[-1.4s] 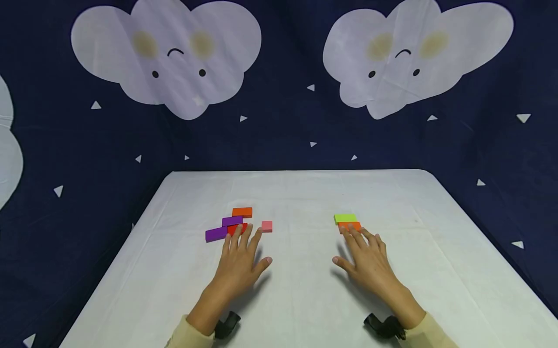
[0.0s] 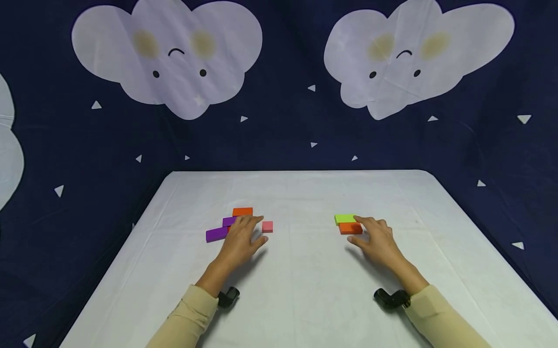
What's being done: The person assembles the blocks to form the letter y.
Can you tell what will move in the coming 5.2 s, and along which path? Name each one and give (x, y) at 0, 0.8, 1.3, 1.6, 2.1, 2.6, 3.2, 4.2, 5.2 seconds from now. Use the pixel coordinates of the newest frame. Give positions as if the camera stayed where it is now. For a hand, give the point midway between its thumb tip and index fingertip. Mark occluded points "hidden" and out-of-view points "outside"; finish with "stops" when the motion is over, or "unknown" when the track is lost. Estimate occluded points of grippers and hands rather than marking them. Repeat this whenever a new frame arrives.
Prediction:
small pink square block: (268, 226) (268, 226) (268, 226) (268, 226) (267, 227) (267, 227) (264, 224) (273, 231) (287, 239)
orange rectangular block: (350, 228) (350, 228) (350, 228) (350, 228) (350, 229) (349, 230) (349, 230) (339, 230) (322, 233)
left hand: (266, 229) (268, 226) (268, 223) (268, 222) (269, 225) (268, 227) (264, 224) (274, 232) (288, 240)
right hand: (353, 228) (359, 224) (359, 225) (359, 225) (359, 228) (359, 231) (358, 230) (348, 230) (329, 232)

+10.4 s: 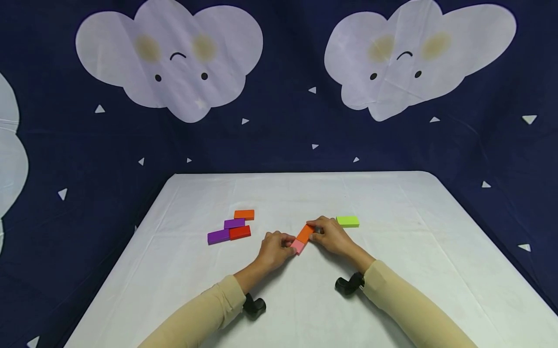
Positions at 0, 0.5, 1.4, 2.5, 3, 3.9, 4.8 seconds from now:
left hand: (296, 246) (297, 245) (298, 242) (300, 233) (305, 233) stops
right hand: (309, 230) (309, 230) (311, 228) (329, 214) (340, 211) (351, 216) (354, 220)

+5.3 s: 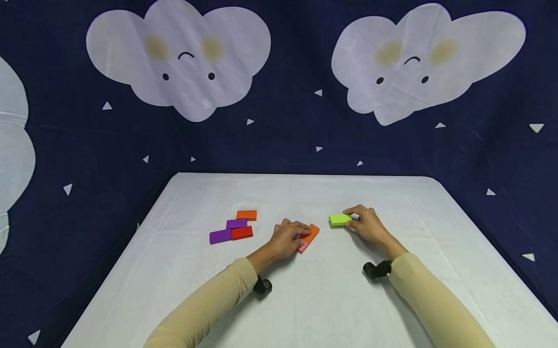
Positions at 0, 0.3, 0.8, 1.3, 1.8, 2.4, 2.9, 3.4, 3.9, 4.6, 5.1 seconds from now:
lime green rectangular block: (340, 219) (333, 219) (325, 219) (324, 218) stops
right hand: (347, 218) (339, 217) (331, 217) (329, 216) (328, 213) (331, 213) (328, 215) (327, 216) (326, 215) stops

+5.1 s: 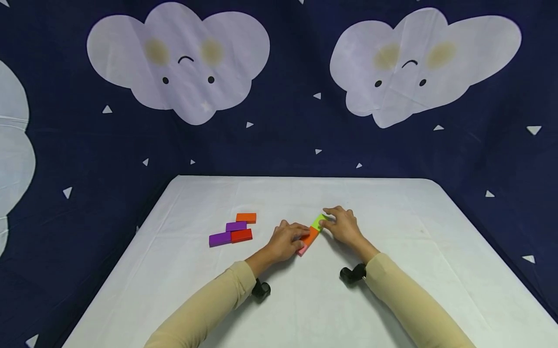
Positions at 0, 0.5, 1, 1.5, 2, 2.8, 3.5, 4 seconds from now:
left hand: (308, 238) (291, 236) (274, 230) (256, 226) (238, 221) (217, 233) (216, 239) (211, 235)
right hand: (323, 216) (315, 226) (310, 232) stops

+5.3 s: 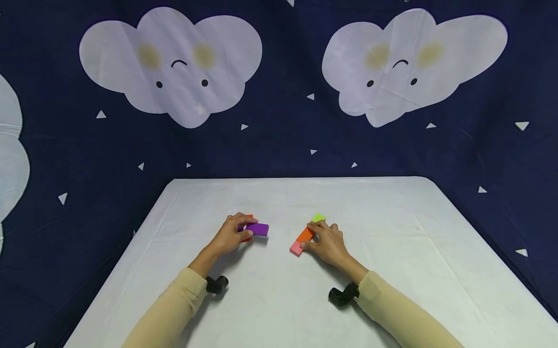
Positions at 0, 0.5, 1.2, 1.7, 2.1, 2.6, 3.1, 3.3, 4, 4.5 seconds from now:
purple rectangular block: (257, 229) (272, 232) (282, 239) stops
left hand: (255, 228) (270, 231) (280, 236) (282, 236) (280, 233) stops

